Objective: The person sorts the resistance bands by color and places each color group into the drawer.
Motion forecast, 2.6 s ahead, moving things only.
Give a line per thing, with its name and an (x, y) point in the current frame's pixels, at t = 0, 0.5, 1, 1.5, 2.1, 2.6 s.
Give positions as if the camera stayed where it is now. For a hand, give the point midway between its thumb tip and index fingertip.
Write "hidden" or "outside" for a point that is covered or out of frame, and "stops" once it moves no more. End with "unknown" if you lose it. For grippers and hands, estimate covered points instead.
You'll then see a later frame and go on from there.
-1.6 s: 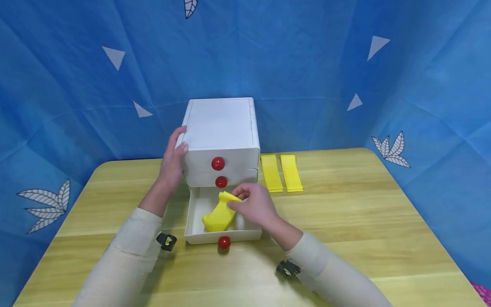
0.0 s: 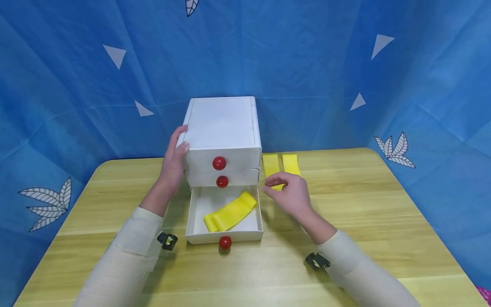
right hand: (266, 185) (279, 161) (285, 147) (290, 147) (291, 154) (293, 156)

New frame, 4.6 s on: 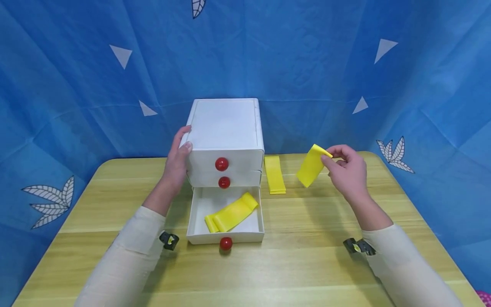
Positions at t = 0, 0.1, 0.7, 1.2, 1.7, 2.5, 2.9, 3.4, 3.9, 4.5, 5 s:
yellow resistance band: (312, 165) (310, 167) (285, 178) (247, 194) (216, 214) (230, 214) stops
right hand: (324, 155) (324, 156) (299, 169) (259, 184) (226, 202) (243, 199) (259, 195) (282, 187) (281, 170) (274, 152) (277, 157)

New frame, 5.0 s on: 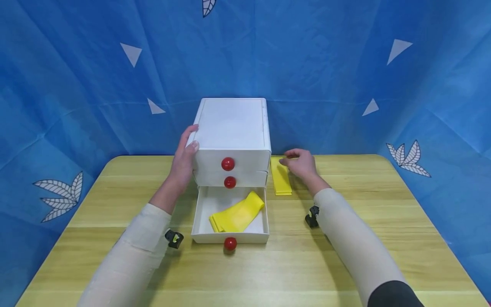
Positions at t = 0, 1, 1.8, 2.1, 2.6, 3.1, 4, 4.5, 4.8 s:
yellow resistance band: (281, 176) (280, 176) (282, 176) (283, 176) (288, 177) (294, 172) (269, 190) (227, 207) (218, 213)
right hand: (284, 158) (280, 162) (285, 161) (288, 160) (297, 161) (303, 161) (281, 180) (236, 197) (226, 203)

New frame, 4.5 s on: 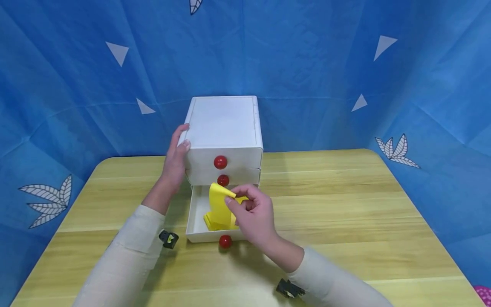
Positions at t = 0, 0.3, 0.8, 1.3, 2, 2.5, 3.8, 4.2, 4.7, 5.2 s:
yellow resistance band: (219, 205) (211, 211) (222, 214) (229, 211) stops
white drawer with red knob: (225, 216) (225, 216) (225, 216) (225, 216) (225, 216) (225, 216) (223, 215) (224, 213) (225, 207) (226, 202)
right hand: (229, 195) (220, 202) (236, 203) (267, 204) (248, 239) (232, 250) (224, 241) (225, 238) (226, 227) (227, 216)

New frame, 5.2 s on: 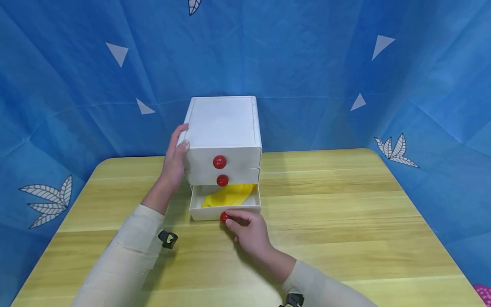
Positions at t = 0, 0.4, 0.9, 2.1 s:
white drawer with red knob: (226, 202) (225, 198) (225, 195) (224, 191)
right hand: (227, 216) (227, 208) (227, 202) (227, 194)

